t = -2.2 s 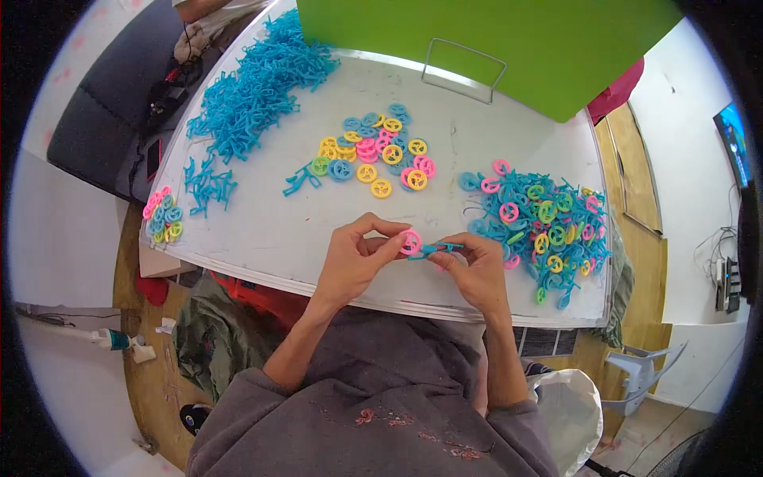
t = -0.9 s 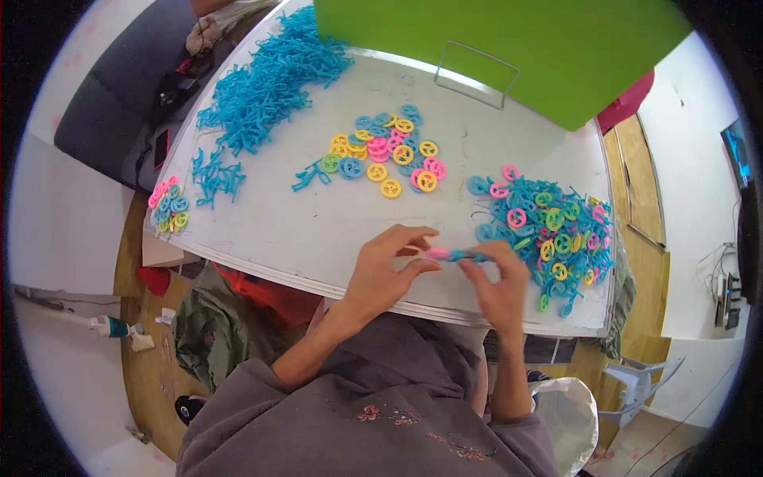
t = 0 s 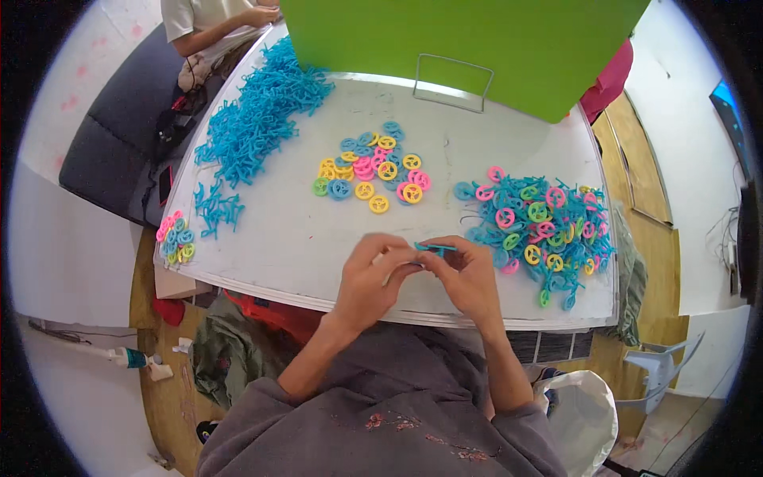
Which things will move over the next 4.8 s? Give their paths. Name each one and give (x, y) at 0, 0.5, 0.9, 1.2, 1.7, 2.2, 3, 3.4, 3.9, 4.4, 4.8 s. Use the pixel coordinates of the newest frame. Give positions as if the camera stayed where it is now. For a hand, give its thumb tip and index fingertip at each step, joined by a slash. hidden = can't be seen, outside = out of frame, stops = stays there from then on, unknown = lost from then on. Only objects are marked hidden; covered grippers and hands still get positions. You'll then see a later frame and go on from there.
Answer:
blue toy bike frame: (434, 249) (451, 247) (445, 251) (445, 257) (446, 259) (454, 248) (445, 254) (459, 254) (460, 241) (455, 243) (451, 248)
yellow toy wheel: (411, 193) (418, 204) (411, 231) (422, 245) (422, 247) (432, 248) (420, 247) (438, 264) (451, 265) (451, 266) (448, 273)
yellow toy wheel: (378, 204) (378, 204) (378, 204) (378, 204) (378, 204) (378, 204) (378, 204) (378, 204) (395, 208) (423, 236) (428, 242)
left hand: (410, 263)/(413, 249) (412, 207)/(407, 196) (410, 231)/(412, 226) (420, 240)/(425, 235) (420, 243)/(423, 239) (420, 244)/(431, 237) (424, 248)/(427, 241) (404, 230)/(405, 213) (389, 218)/(394, 198) (413, 237)/(422, 221) (420, 245)/(429, 226)
right hand: (427, 257)/(426, 241) (450, 252)/(452, 244) (455, 259)/(449, 246) (453, 264)/(444, 248) (445, 264)/(442, 255) (446, 252)/(445, 249) (451, 267)/(449, 251) (446, 256)/(445, 247) (449, 247)/(445, 235) (445, 248)/(443, 235) (441, 255)/(439, 243)

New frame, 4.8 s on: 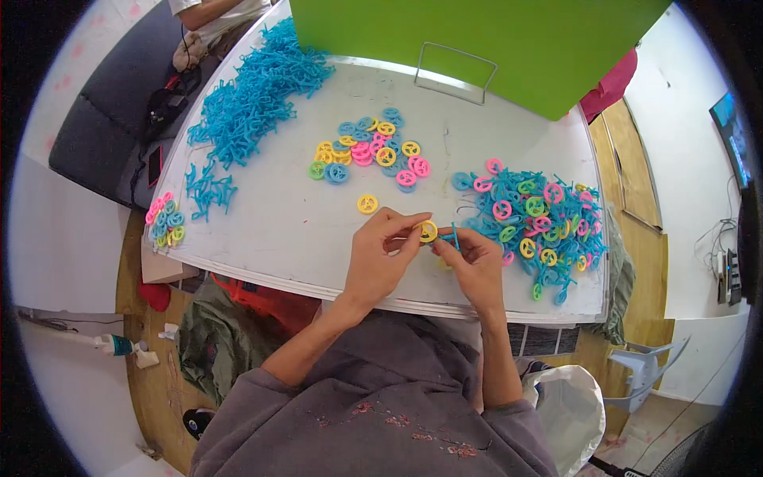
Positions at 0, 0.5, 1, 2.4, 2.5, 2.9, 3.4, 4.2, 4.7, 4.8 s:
yellow toy wheel: (367, 203) (367, 203) (367, 203) (367, 203) (367, 203) (367, 203) (367, 203) (401, 224) (405, 227) (407, 226)
blue toy bike frame: hidden hidden hidden (227, 189) (230, 189) (363, 218) (423, 217) (430, 226) stops
blue toy bike frame: hidden hidden hidden hidden hidden (348, 239) (393, 237) (366, 231) (347, 227) (347, 227)
left hand: (418, 233)/(429, 214) (418, 240)/(428, 216) (420, 236)/(427, 219) (237, 207)/(229, 191) (234, 205)/(228, 190) (338, 223)/(342, 207) (378, 240)/(387, 218) (398, 221)/(395, 218) (406, 225)/(401, 223) (406, 225)/(402, 223)
right hand: (438, 243)/(436, 231) (441, 241)/(443, 224) (436, 239)/(438, 236) (587, 216)/(603, 201) (591, 219)/(611, 206) (401, 245)/(410, 207) (412, 223)/(414, 213) (419, 232)/(422, 217) (422, 234)/(427, 222) (423, 233)/(427, 221)

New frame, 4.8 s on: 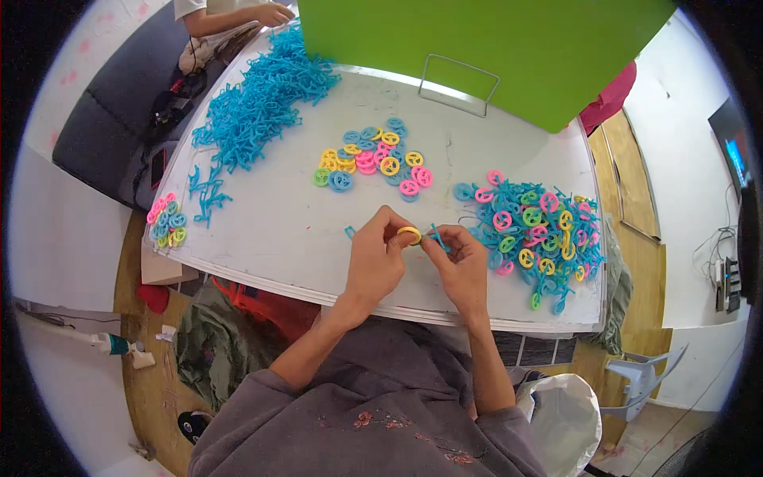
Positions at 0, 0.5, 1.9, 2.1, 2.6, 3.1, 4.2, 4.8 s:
blue toy bike frame: (435, 237) (430, 239) (420, 247) (421, 246) (423, 246) (419, 259) (440, 227) (425, 214)
left hand: (408, 234)/(404, 231) (411, 233)/(409, 229) (401, 229)/(409, 221) (403, 228)/(411, 223) (404, 228)/(410, 220) (414, 228)/(421, 229) (370, 195)/(373, 178) (340, 212)/(349, 190)
right hand: (424, 242)/(428, 231) (426, 237)/(422, 231) (419, 248)/(423, 237) (420, 245)/(423, 238) (423, 241)/(427, 235) (428, 268)/(420, 250) (439, 233)/(444, 222) (424, 222)/(428, 209)

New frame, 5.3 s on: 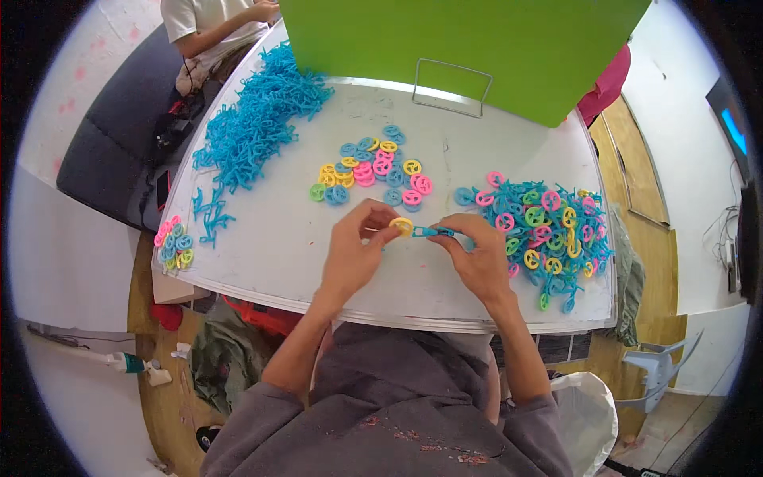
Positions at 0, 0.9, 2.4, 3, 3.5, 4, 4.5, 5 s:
blue toy bike frame: (434, 233) (453, 236) hidden hidden hidden hidden hidden hidden
blue toy bike frame: (358, 249) (358, 249) (374, 250) (403, 269) (412, 252) (441, 252) stops
yellow toy wheel: (402, 227) (430, 236) hidden hidden hidden hidden hidden hidden
blue toy wheel: (412, 205) (412, 205) (412, 205) (412, 205) (412, 205) (389, 218) (421, 248) (422, 250)
left hand: (396, 231)/(393, 220) (419, 234)/(427, 229) (367, 260)/(368, 245) (395, 249)/(399, 246) (394, 233)/(391, 222) (378, 216)/(375, 211) (419, 245)/(416, 241) (417, 246)/(414, 244)
right hand: (437, 238)/(440, 227) (446, 243)/(443, 238) (583, 196)/(594, 189) (410, 273)/(412, 244) (415, 265)/(417, 242) (431, 251)/(430, 241) stops

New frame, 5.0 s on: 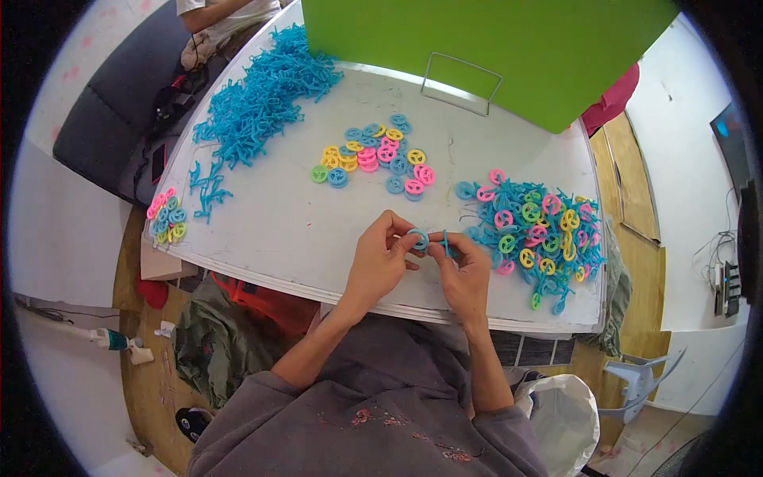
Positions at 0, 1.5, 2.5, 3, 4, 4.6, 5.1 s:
blue toy bike frame: (445, 244) (439, 240) (434, 245) (425, 251) (434, 238) (431, 246) (442, 236)
blue toy wheel: (418, 240) (421, 232) (422, 237) (411, 237) (439, 257) hidden hidden
blue toy wheel: (395, 185) (395, 185) (395, 185) (395, 185) (410, 227) (409, 238) (420, 237)
left hand: (415, 235)/(412, 233) (414, 229)/(419, 217) (411, 236)/(421, 228) (408, 225)/(415, 222) (410, 232)/(419, 217) (407, 238)/(421, 225) (408, 234)/(429, 218)
right hand: (431, 245)/(432, 235) (432, 236)/(434, 233) (431, 244)/(434, 233) (431, 266)/(430, 241) (439, 242)/(436, 232) (433, 252)/(433, 243) (438, 241)/(435, 235)

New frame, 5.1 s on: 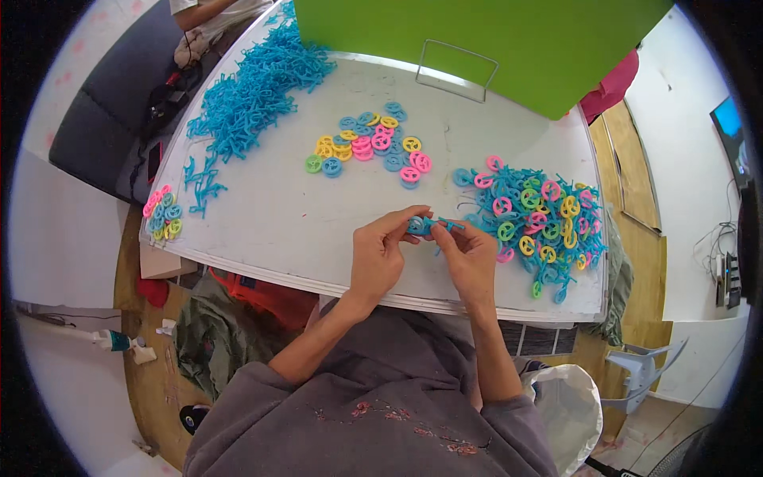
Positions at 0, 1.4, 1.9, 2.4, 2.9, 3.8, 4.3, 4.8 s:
blue toy bike frame: hidden hidden hidden (274, 202) (420, 235) (421, 236) (428, 226) (426, 219)
blue toy bike frame: hidden hidden (210, 185) (229, 187) stops
blue toy wheel: (333, 166) (333, 166) (333, 166) (333, 166) (333, 166) (392, 228) (406, 229) (403, 222)
left hand: (404, 223)/(425, 205) (358, 233)/(364, 219) (216, 207)/(203, 190) (267, 203)/(266, 193) (359, 197)/(356, 187) (386, 222)/(391, 217) (393, 222)/(400, 218) (403, 229)/(406, 216)
right hand: (435, 230)/(432, 224) (600, 246)/(599, 247) (610, 256)/(614, 252) (439, 241)/(442, 221) (417, 243)/(419, 228) (415, 241)/(414, 232) (421, 228)/(416, 231) (419, 228)/(423, 218)

